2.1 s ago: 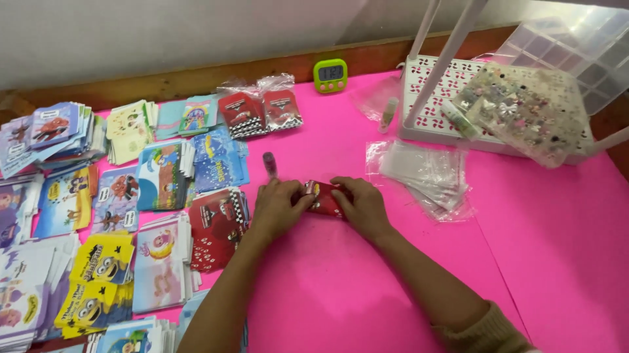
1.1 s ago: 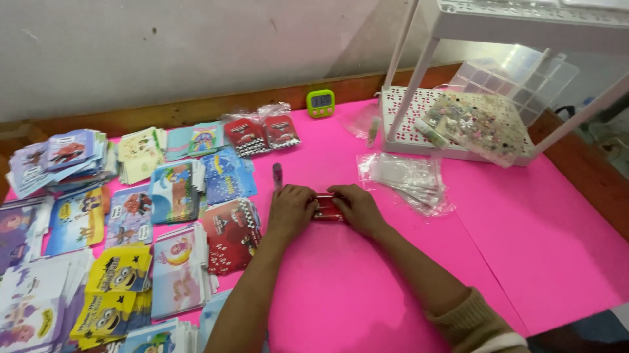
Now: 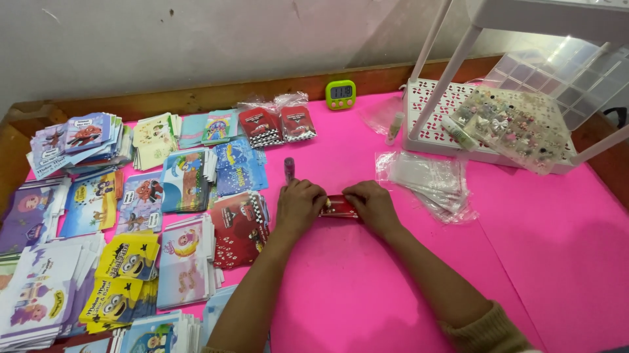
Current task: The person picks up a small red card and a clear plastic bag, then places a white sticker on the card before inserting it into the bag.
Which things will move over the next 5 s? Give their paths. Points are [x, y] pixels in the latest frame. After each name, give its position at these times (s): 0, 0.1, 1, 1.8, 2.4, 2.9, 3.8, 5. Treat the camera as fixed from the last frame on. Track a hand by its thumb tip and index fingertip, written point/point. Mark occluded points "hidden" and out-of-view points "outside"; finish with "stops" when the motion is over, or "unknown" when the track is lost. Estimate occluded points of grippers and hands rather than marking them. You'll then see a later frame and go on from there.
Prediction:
left hand: [325, 197]/[323, 197] [325, 197]/[323, 197] [319, 199]/[322, 196] [338, 219]/[329, 193] [326, 222]/[317, 220] [323, 223]/[319, 218] [330, 221]/[321, 214] [328, 223]/[324, 208]
right hand: [349, 197]/[344, 193] [349, 198]/[345, 194] [337, 214]/[340, 198] [339, 210]/[341, 201] [338, 209]/[342, 201] [334, 217]/[342, 201] [334, 221]/[342, 200] [349, 227]/[346, 199]

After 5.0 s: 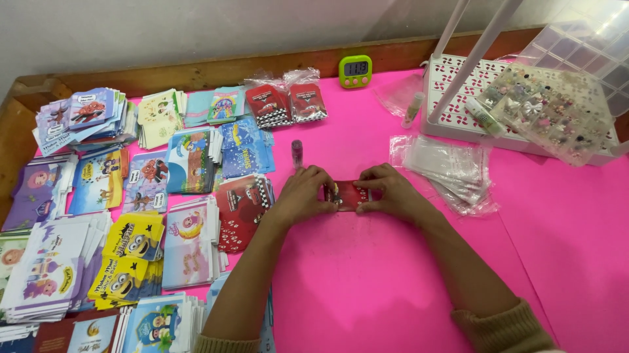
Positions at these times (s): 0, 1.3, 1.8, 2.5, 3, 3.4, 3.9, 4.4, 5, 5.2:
small red Cars card: [349, 196] [361, 202] [353, 215] [359, 193] [357, 192] [361, 191] [365, 174] [362, 171] [355, 168] [352, 167]
left hand: [336, 210]/[332, 194] [332, 190]/[332, 184] [331, 197]/[333, 188] [349, 208]/[357, 194] [353, 193]/[340, 181] [350, 191]/[337, 177] [342, 191]/[335, 190] [341, 191]/[336, 192] [343, 174]/[342, 183] [339, 174]/[338, 183]
right hand: [357, 215]/[356, 185] [349, 208]/[349, 188] [355, 212]/[358, 183] [359, 195]/[363, 205] [355, 191]/[351, 190] [367, 186]/[363, 185] [383, 182]/[384, 167] [364, 192]/[395, 171] [346, 208]/[346, 196] [348, 208]/[349, 201]

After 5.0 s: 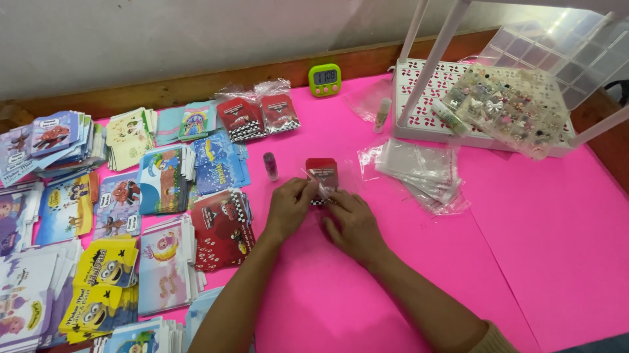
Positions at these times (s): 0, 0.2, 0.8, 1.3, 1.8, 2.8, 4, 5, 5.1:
clear plastic bag: [332, 189] [331, 191] [333, 200] [334, 213] [330, 207] [326, 209] [322, 241] [341, 226] [342, 226]
left hand: [317, 184]/[317, 192] [314, 183]/[314, 192] [307, 186]/[313, 194] [300, 176]/[317, 179] [307, 181]/[316, 184] [305, 180]/[323, 181] [318, 193]/[327, 186] [317, 199]/[318, 192] [314, 200]/[318, 193]
right hand: [323, 216]/[323, 204] [325, 216]/[326, 209] [354, 192]/[371, 168] [370, 186]/[361, 181] [364, 186]/[370, 169] [350, 193]/[356, 172] [331, 215]/[334, 214] [339, 204]/[342, 193] [338, 205]/[340, 194]

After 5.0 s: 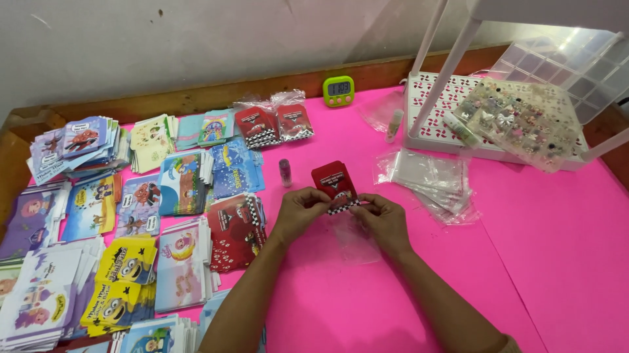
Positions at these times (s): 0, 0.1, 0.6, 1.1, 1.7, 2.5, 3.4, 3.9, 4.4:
small red Cars card: [335, 186] [335, 188] [338, 200] [341, 203] [343, 211] [349, 216] [344, 217] [341, 210] [343, 205]
clear plastic bag: [352, 232] [353, 233] [353, 235] [350, 234] [353, 229] [354, 229] [348, 226] [344, 215] [340, 218]
left hand: [329, 206]/[331, 198] [326, 206]/[330, 199] [326, 197]/[331, 178] [326, 195]/[329, 182] [325, 203]/[333, 196] [338, 207]/[336, 196] [336, 205]/[337, 196] [330, 195]/[331, 192] [326, 192]/[326, 190]
right hand: [351, 211]/[354, 200] [349, 211]/[352, 201] [349, 211]/[352, 196] [345, 217]/[350, 189] [345, 216]/[350, 187] [353, 209]/[355, 195] [349, 213]/[352, 186] stops

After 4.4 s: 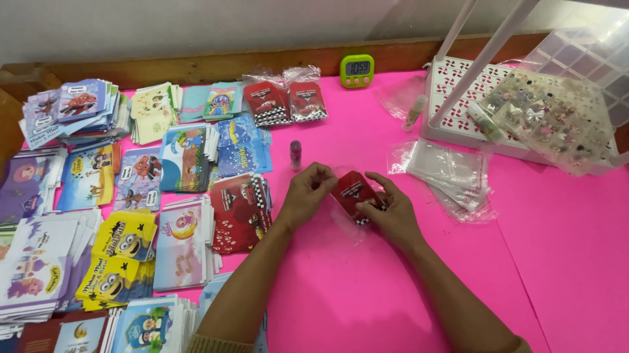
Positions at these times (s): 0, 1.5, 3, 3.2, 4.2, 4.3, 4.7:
small red Cars card: [357, 197] [355, 199] [369, 141] [342, 132] [334, 118] [333, 116] [330, 107]
left hand: [336, 180]/[336, 178] [339, 188]/[343, 176] [347, 206]/[347, 162] [348, 207]/[348, 162] [346, 208]/[354, 176] [346, 208]/[355, 177] [347, 207]/[356, 186]
right hand: [357, 209]/[365, 174] [368, 201]/[367, 195] [372, 170]/[377, 146] [352, 154]/[359, 128] [333, 150]/[337, 131] [332, 147]/[336, 129] [331, 139]/[336, 120]

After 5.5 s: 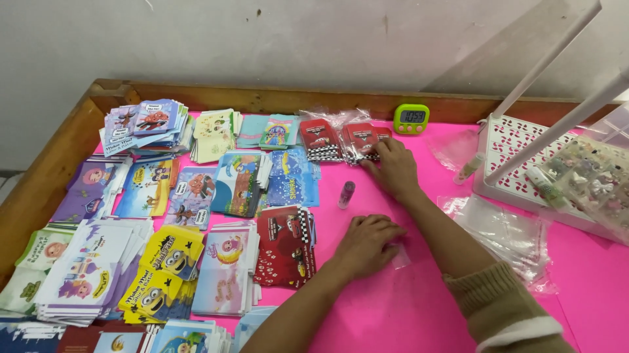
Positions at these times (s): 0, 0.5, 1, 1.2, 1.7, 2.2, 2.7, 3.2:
clear plastic bag: [396, 249] [396, 249] [398, 248] [395, 256] [408, 269] [404, 267] [408, 260] [417, 265]
left hand: [395, 248]/[405, 233] [394, 250]/[402, 231] [389, 237]/[396, 220] [387, 242]/[396, 223] [389, 243]/[398, 222] [400, 243]/[399, 224] [394, 228]/[391, 235] [383, 232]/[377, 238]
right hand: [361, 163]/[372, 152] [368, 163]/[375, 146] [413, 245]/[408, 236] [424, 239]/[415, 226] [412, 243]/[413, 231] [421, 234]/[419, 223] [421, 234]/[418, 228] [335, 276]/[330, 269]

